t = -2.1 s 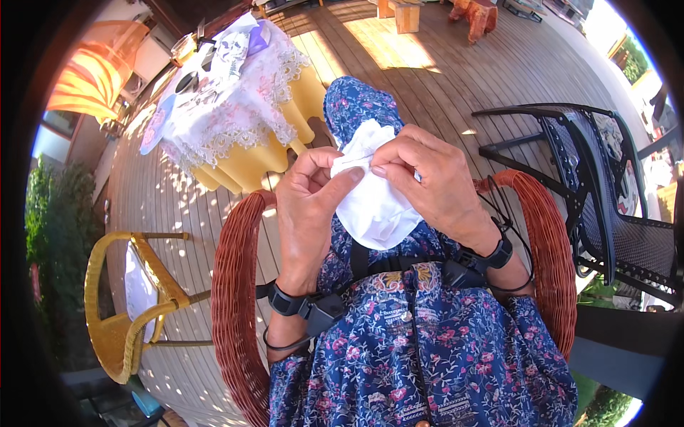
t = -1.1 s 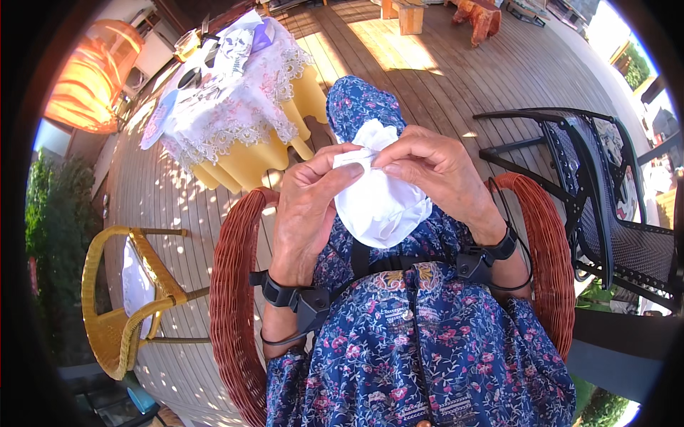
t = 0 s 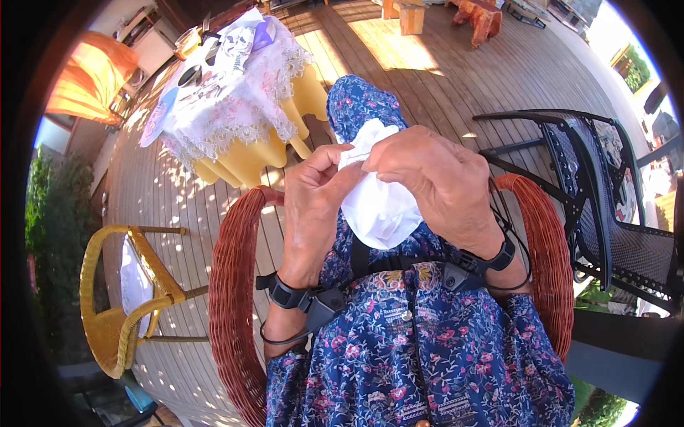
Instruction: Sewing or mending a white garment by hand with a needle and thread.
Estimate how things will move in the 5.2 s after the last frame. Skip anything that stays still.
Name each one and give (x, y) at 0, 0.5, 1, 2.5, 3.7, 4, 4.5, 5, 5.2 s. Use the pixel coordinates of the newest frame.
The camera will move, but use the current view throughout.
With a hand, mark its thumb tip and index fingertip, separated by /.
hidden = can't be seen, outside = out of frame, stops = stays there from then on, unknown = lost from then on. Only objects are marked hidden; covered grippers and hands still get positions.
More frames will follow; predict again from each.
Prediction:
left hand: (360, 169)/(362, 165) (355, 164)/(354, 165) (350, 162)/(347, 163) (354, 166)/(351, 162) (351, 166)/(358, 158) (352, 171)/(361, 164) (357, 169)/(359, 168) (352, 164)/(353, 167) (353, 162)/(352, 164)

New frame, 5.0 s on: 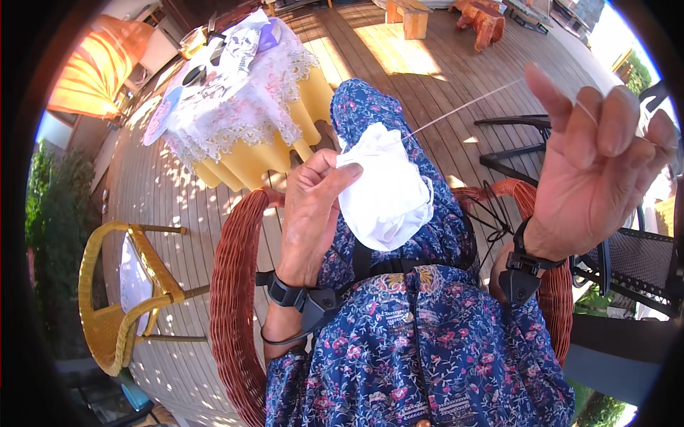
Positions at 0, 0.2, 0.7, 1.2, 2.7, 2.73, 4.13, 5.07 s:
right hand: (648, 157)/(646, 124) (625, 182)/(630, 154) (395, 183)/(384, 165) (393, 176)/(387, 161) (389, 169)/(380, 162) (389, 169)/(380, 162) (393, 161)/(385, 153) (392, 180)/(382, 164)

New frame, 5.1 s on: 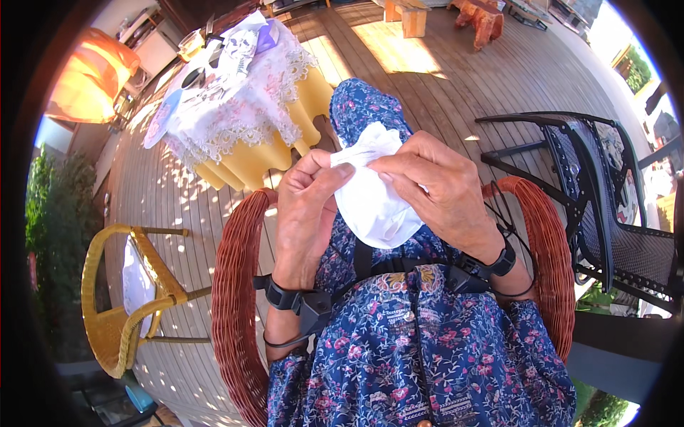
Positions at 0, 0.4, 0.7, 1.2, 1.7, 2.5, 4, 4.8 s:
sewing needle with white thread: (364, 167) (367, 164) (367, 164) (366, 163) (369, 161) (366, 161) (481, 129) (359, 166)
left hand: (345, 165)/(344, 166) (345, 165)/(344, 166) (347, 166)/(347, 166) (347, 166)/(347, 166) (355, 176)/(352, 170) (349, 171)/(358, 162) (350, 166)/(351, 164) (345, 164)/(341, 163)
right hand: (392, 181)/(381, 165) (390, 172)/(383, 162) (390, 172)/(383, 162) (388, 172)/(383, 163) (387, 166)/(382, 159) (388, 170)/(376, 163) (516, 130)/(489, 96) (387, 180)/(376, 168)

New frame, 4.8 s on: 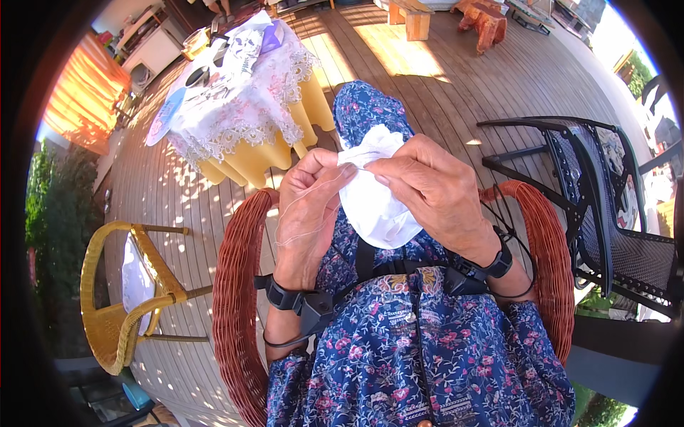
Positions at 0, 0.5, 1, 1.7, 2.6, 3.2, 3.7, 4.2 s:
white fabric garment: (376, 195) (378, 194) (377, 195) (384, 200) (386, 197) (387, 200) (385, 201) (390, 192)
sewing needle with white thread: (362, 168) (364, 162) (363, 163) (370, 164) (371, 162) (374, 165) (362, 164) (640, 178)
left hand: (348, 165)/(344, 164) (347, 161)/(344, 164) (348, 163)/(345, 163) (359, 176)/(361, 168) (356, 174)/(362, 163) (366, 180)/(368, 171) (363, 170)/(364, 166) (353, 175)/(351, 172)
right hand: (390, 182)/(379, 169) (389, 175)/(381, 161) (388, 175)/(379, 162) (391, 169)/(386, 163) (391, 172)/(380, 163) (378, 167)/(381, 164) (374, 164)/(375, 156) (643, 187)/(633, 158)

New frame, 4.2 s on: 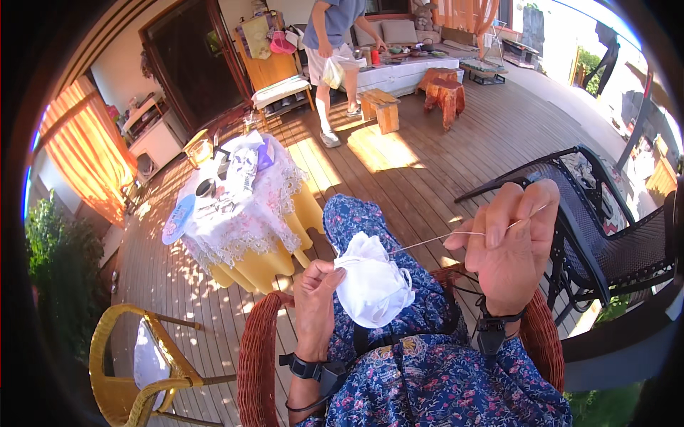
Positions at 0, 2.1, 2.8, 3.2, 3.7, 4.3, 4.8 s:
sewing needle with white thread: (528, 217) (376, 277) (370, 261) (367, 251) (378, 261) (364, 259) (364, 257)
right hand: (526, 224)/(522, 204) (383, 284)/(387, 277) (382, 263)/(383, 257) (378, 249)/(378, 242) (392, 260)/(389, 251) (384, 268)/(377, 257) (384, 266)/(377, 256)

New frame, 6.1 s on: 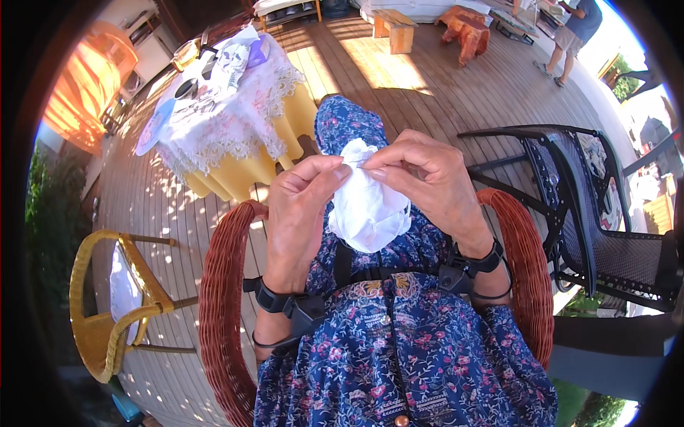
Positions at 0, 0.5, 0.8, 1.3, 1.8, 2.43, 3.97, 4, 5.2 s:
sewing needle with white thread: (360, 167) (361, 163) (364, 167) (362, 163) (348, 151) (353, 149) (376, 157) (376, 157) hidden
left hand: (338, 168)/(346, 161) (339, 169)/(349, 162) (343, 172)/(352, 163) (354, 172)/(358, 164) (344, 161)/(343, 158) (343, 157)/(341, 155) (358, 158)/(362, 149) (357, 159)/(362, 149) (338, 166)/(341, 161)
right hand: (380, 175)/(373, 164) (381, 176)/(372, 164) (380, 177)/(374, 168) (369, 167)/(377, 156) (362, 173)/(362, 155) (370, 162)/(369, 135) (392, 159)/(397, 148) (390, 162)/(395, 151) unknown

